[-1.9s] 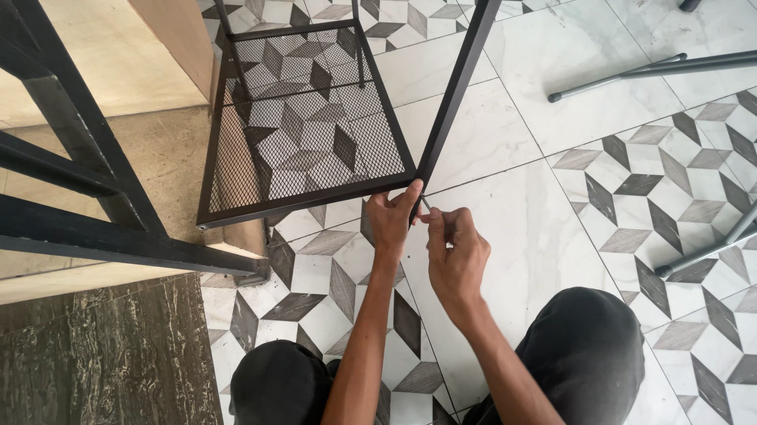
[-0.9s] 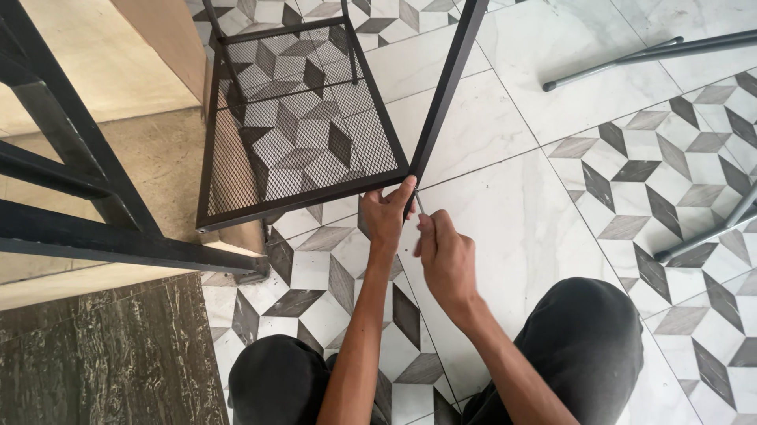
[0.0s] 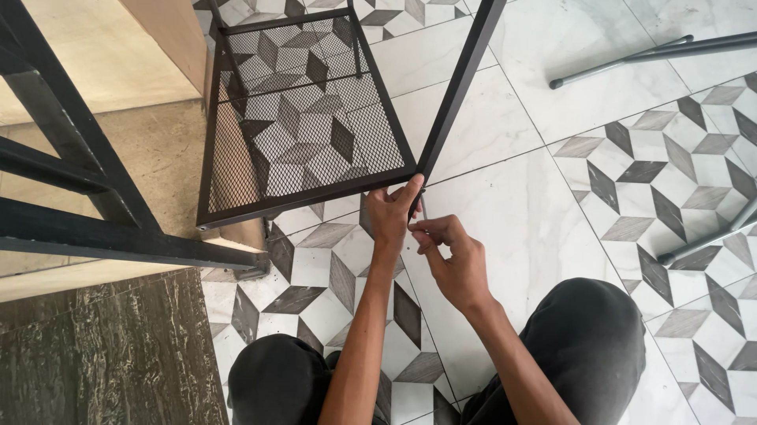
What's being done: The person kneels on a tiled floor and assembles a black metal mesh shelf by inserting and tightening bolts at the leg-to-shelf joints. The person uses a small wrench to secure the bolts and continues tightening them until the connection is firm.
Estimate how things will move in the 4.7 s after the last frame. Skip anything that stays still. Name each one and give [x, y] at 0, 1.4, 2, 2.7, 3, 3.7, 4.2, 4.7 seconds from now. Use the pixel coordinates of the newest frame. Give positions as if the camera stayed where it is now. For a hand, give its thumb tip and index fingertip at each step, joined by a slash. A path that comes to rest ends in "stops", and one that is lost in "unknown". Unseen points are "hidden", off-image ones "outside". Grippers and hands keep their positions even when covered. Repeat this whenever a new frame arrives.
left hand: [419, 178]/[413, 183] [404, 170]/[407, 189] [405, 166]/[408, 183] [405, 171]/[407, 189] [407, 171]/[409, 187] [407, 173]/[409, 189] [409, 175]/[412, 188] [425, 183]/[413, 187]
right hand: [420, 236]/[426, 230] [433, 209]/[428, 215] [413, 228]/[421, 224] [438, 225]/[436, 233] [418, 234]/[422, 243] [434, 221]/[441, 220] [439, 211]/[433, 217] [426, 220]/[424, 222]

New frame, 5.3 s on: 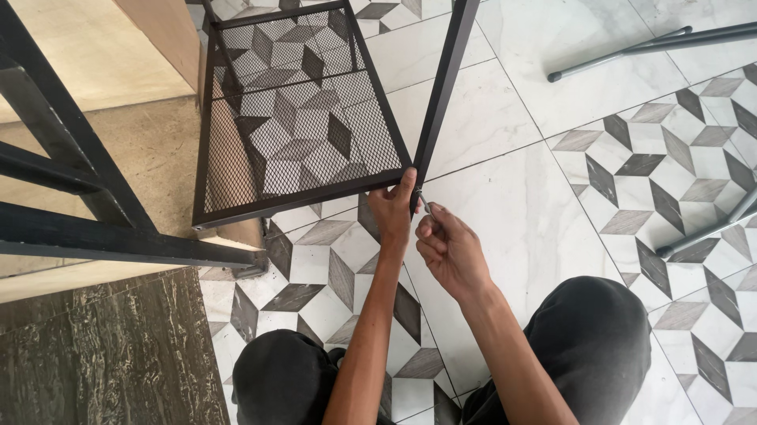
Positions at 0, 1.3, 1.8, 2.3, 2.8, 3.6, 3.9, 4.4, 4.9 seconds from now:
small silver hex wrench: [425, 204] [423, 207] [429, 206] [418, 212] [431, 215] [435, 197] [434, 181] stops
small metal bolt: [419, 190] [419, 200] [426, 192] [426, 186] [426, 186] [426, 186] [429, 175] stops
left hand: [413, 167]/[410, 188] [409, 172]/[412, 189] [411, 167]/[414, 186] [413, 175]/[414, 192] [416, 171]/[421, 183] [413, 159]/[419, 171] stops
right hand: [438, 205]/[429, 211] [428, 210]/[430, 214] [430, 216]/[438, 215] [438, 210]/[420, 218] [439, 216]/[447, 217] [441, 203]/[443, 198] [443, 189]/[442, 180] stops

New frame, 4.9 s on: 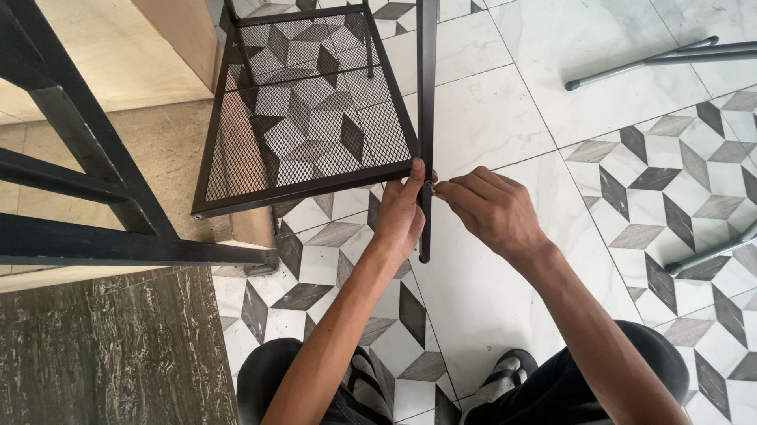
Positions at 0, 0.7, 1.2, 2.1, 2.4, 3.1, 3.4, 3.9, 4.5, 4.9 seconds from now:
right hand: [444, 197]/[442, 190] [431, 194]/[424, 199] [440, 199]/[442, 195] [463, 201]/[440, 190] [438, 201]/[440, 199] [446, 191]/[441, 186] [432, 193]/[443, 203] [433, 197]/[446, 208] [439, 194]/[445, 194] [456, 204]/[445, 194]

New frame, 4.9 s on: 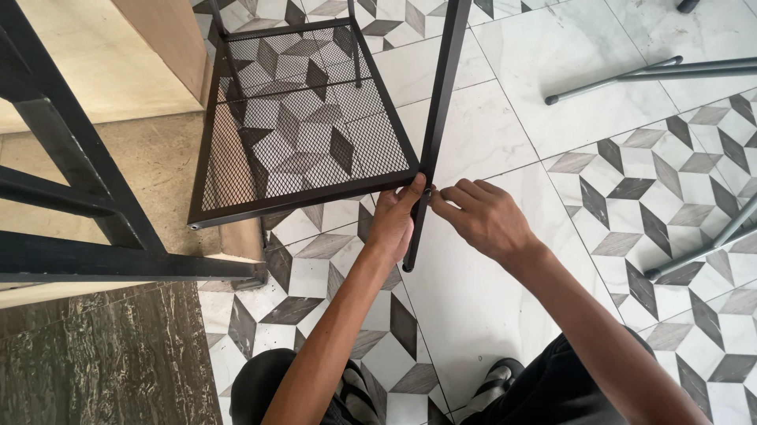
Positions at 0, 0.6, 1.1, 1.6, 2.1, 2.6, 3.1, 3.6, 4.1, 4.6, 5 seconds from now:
small silver hex wrench: [434, 195] [436, 193] [423, 195] [419, 208] [419, 210] [431, 202] [422, 216] [434, 193] [444, 193] [439, 200] [423, 193]
right hand: [449, 208]/[439, 199] [449, 209]/[439, 202] [423, 193]/[426, 206] [430, 192]/[420, 204] [428, 200]/[425, 211] [427, 202]/[435, 210] [436, 198]/[423, 215] [437, 197]/[448, 204] [449, 201]/[444, 192] [459, 209]/[448, 196] [425, 201]/[434, 202]

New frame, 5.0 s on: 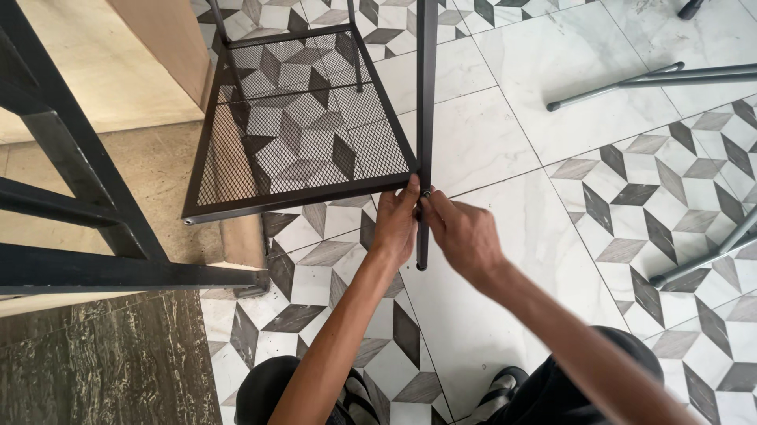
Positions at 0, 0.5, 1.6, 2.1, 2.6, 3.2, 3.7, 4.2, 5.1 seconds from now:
small silver hex wrench: [426, 197] [419, 216] [436, 199] [438, 194] [441, 197] [443, 193] [428, 199] [415, 224] [435, 193]
left hand: [414, 179]/[421, 179] [420, 183]/[431, 199] [424, 179]/[431, 190] [424, 179]/[428, 182] [425, 181]/[427, 186] [426, 182]/[424, 179] [424, 178]/[431, 189] [416, 178]/[424, 184] [422, 176]/[426, 181]
right hand: [428, 205]/[436, 207] [432, 197]/[413, 211] [438, 207]/[445, 203] [440, 199]/[447, 196] [462, 199]/[443, 190] [460, 202]/[448, 189] [429, 196]/[426, 213] [431, 201]/[411, 206] [441, 204]/[446, 198]

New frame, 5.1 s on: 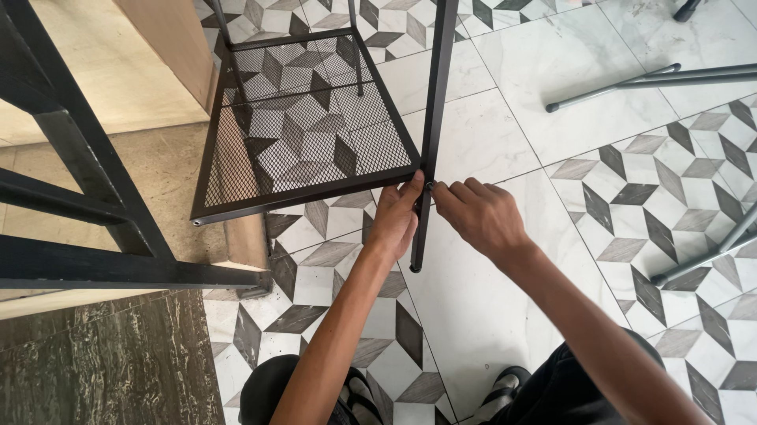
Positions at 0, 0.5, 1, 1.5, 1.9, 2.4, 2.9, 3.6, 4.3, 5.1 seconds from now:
small silver hex wrench: [434, 189] [428, 189] [417, 203] [435, 192] [435, 187] [436, 184] [424, 190] [442, 197] [436, 185] [436, 181]
right hand: [439, 199]/[445, 193] [430, 192]/[435, 204] [433, 186]/[417, 205] [435, 195]/[442, 194] [444, 195]/[442, 189] [452, 199]/[443, 189] [425, 181]/[415, 198] [436, 196]/[433, 188] [436, 190]/[444, 188] [450, 192]/[442, 188]

